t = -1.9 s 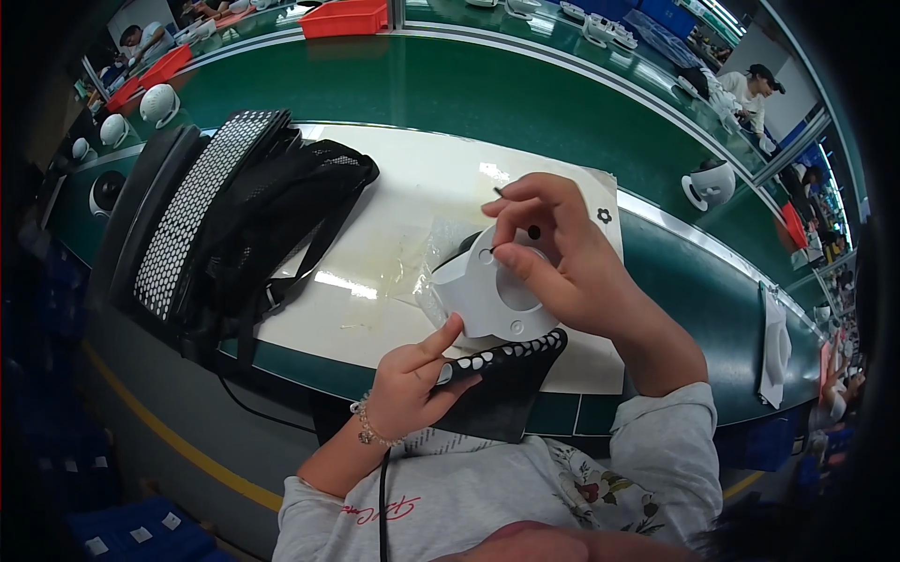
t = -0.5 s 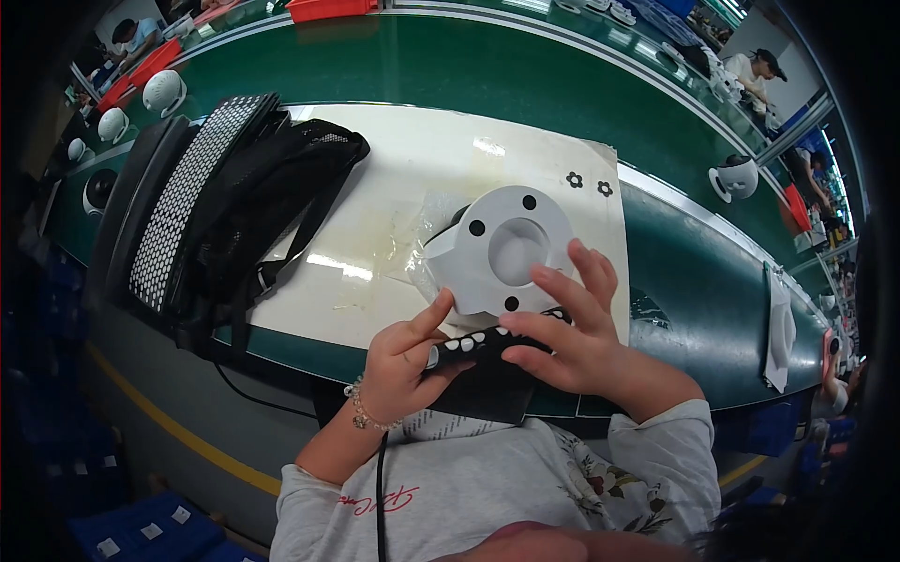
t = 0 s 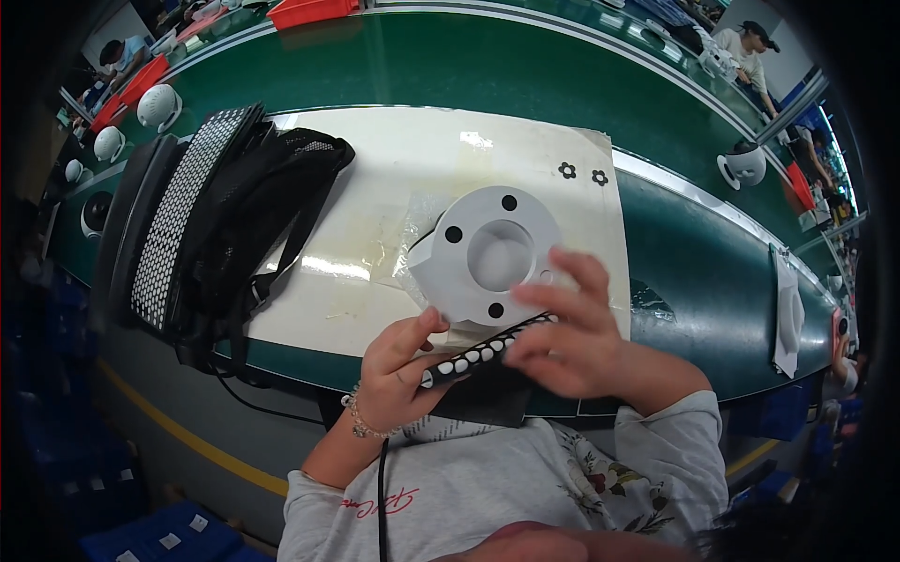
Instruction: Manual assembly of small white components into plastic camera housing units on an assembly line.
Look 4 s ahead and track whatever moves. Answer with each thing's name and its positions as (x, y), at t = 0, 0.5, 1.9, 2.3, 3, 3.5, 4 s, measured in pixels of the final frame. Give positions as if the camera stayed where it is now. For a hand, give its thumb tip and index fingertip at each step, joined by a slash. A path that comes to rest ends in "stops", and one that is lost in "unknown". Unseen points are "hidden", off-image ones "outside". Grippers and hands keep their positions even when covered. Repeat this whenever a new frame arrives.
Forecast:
black sheet of adhesive pads: (488, 374) (491, 371) (470, 361) stops
white camera housing: (488, 259) (487, 261) (749, 143) stops
left hand: (458, 369)/(449, 350) (455, 366)/(444, 345) (422, 362)/(418, 341) (420, 355)/(421, 316) (431, 354)/(431, 325) (435, 354)/(431, 329) (439, 353)/(435, 336)
right hand: (517, 356)/(521, 347) (552, 309)/(556, 284) (548, 140)/(542, 135) (545, 147)/(542, 145) stops

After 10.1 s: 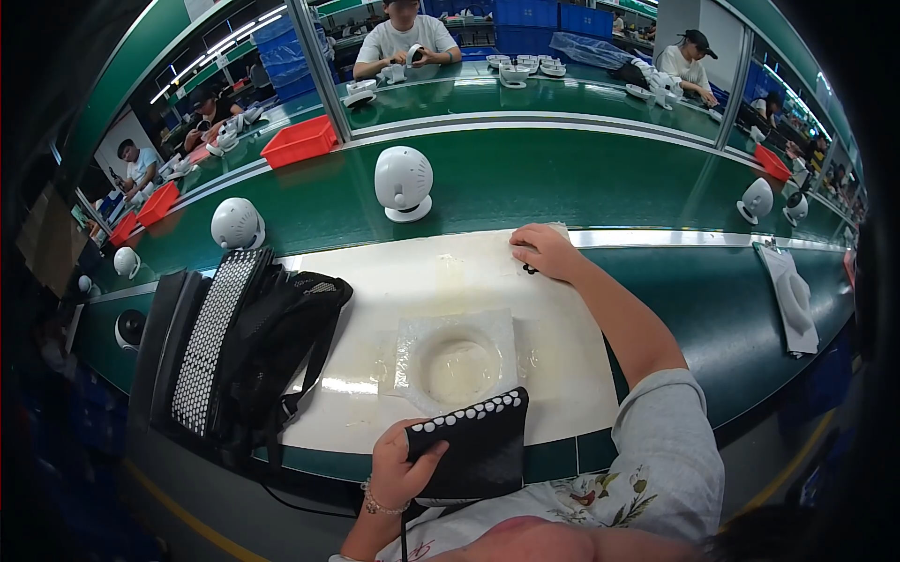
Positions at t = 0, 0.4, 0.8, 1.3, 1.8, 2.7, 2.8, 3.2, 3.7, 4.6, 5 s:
black sheet of adhesive pads: (472, 445) (472, 445) (473, 446) (473, 446) (473, 447) (478, 450) (481, 455) (465, 457) (464, 455) (474, 457) (498, 442)
white camera housing: (404, 183) (404, 183) (404, 183) (404, 183) (404, 183) (449, 337) (455, 364) (455, 356) stops

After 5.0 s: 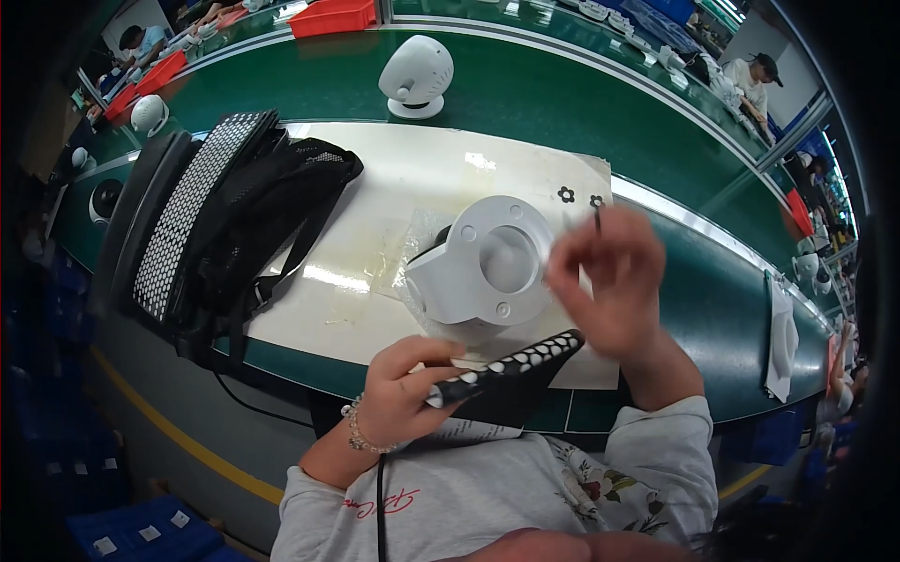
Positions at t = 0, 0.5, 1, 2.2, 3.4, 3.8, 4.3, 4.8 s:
white camera housing: (481, 267) (483, 277) (480, 280) (475, 282) (488, 276) (489, 276) (499, 96) (565, 95)
left hand: (467, 383)/(455, 370) (473, 377)/(467, 364) (475, 384)/(471, 363) (476, 374)/(474, 356) (473, 368)/(470, 355) stops
right hand: (546, 283)/(576, 228) (538, 229)/(540, 142) (529, 250)/(539, 167) (515, 335)/(514, 328) (551, 326)/(556, 299) (559, 294)/(554, 272) (526, 103)/(524, 103) (522, 135)/(542, 132)

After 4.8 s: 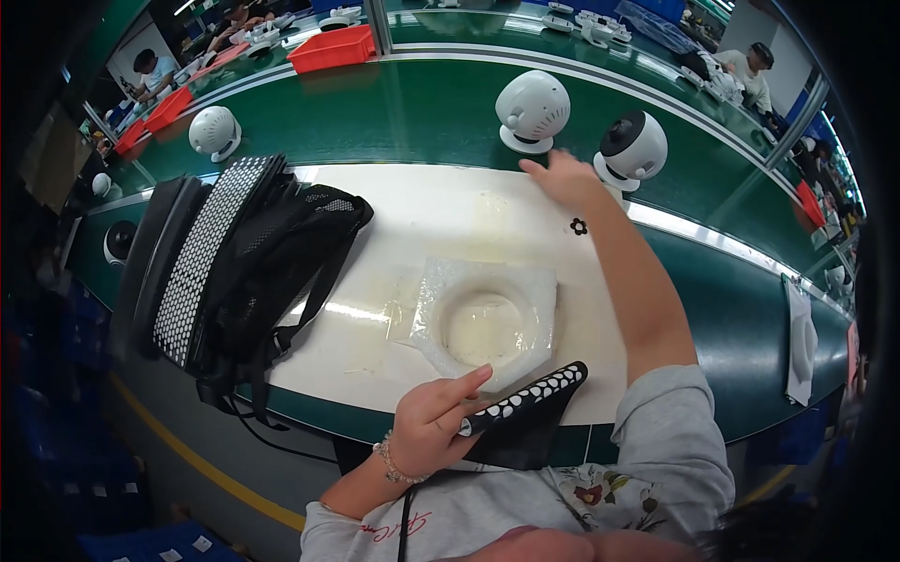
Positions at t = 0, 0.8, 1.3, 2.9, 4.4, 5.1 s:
black sheet of adhesive pads: (522, 417) (523, 420) (513, 429) (506, 431) (525, 423) (514, 426)
white camera housing: (631, 149) (540, 245) (494, 337) (494, 337) (493, 333) (497, 325)
left hand: (485, 420)/(484, 402) (484, 418)/(484, 390) (478, 423)/(477, 396) (476, 426)/(468, 413) (490, 420)/(482, 409) (485, 417)/(468, 413)
right hand: (534, 167)/(554, 160) (607, 186)/(590, 155) (541, 365)/(545, 327) (546, 407)/(544, 393) (517, 313)/(510, 252) (525, 385)/(534, 379)

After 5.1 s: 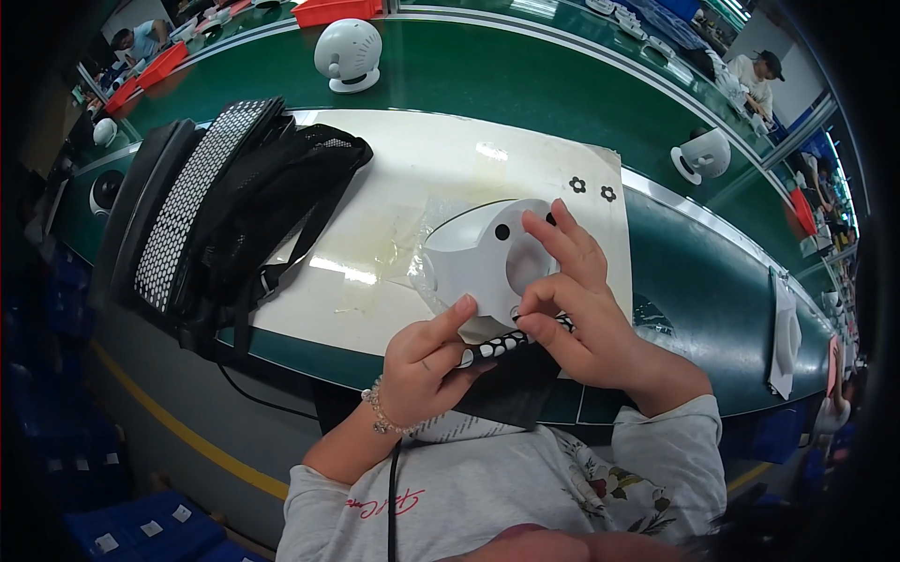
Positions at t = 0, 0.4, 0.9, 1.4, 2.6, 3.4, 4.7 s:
black sheet of adhesive pads: (509, 372) (505, 374) (505, 377) (513, 371) (520, 367) (511, 360) (497, 355)
white camera housing: (495, 264) (502, 264) (503, 264) (500, 266) (662, 130) (683, 136) (683, 136)
white camera housing: (347, 53) (347, 53) (347, 53) (347, 53) (347, 53) (520, 89) (507, 258)
left hand: (478, 362)/(462, 356) (478, 360)/(455, 353) (479, 363)/(453, 363) (478, 363)/(457, 358) (482, 367)/(463, 359) (475, 359)/(444, 360) (465, 362)/(444, 348)
right hand: (525, 323)/(534, 317) (529, 343)/(533, 322) (530, 358)/(534, 348) (566, 308)/(566, 297) (628, 147)/(623, 141) (520, 78)/(527, 80) (561, 336)/(577, 318)

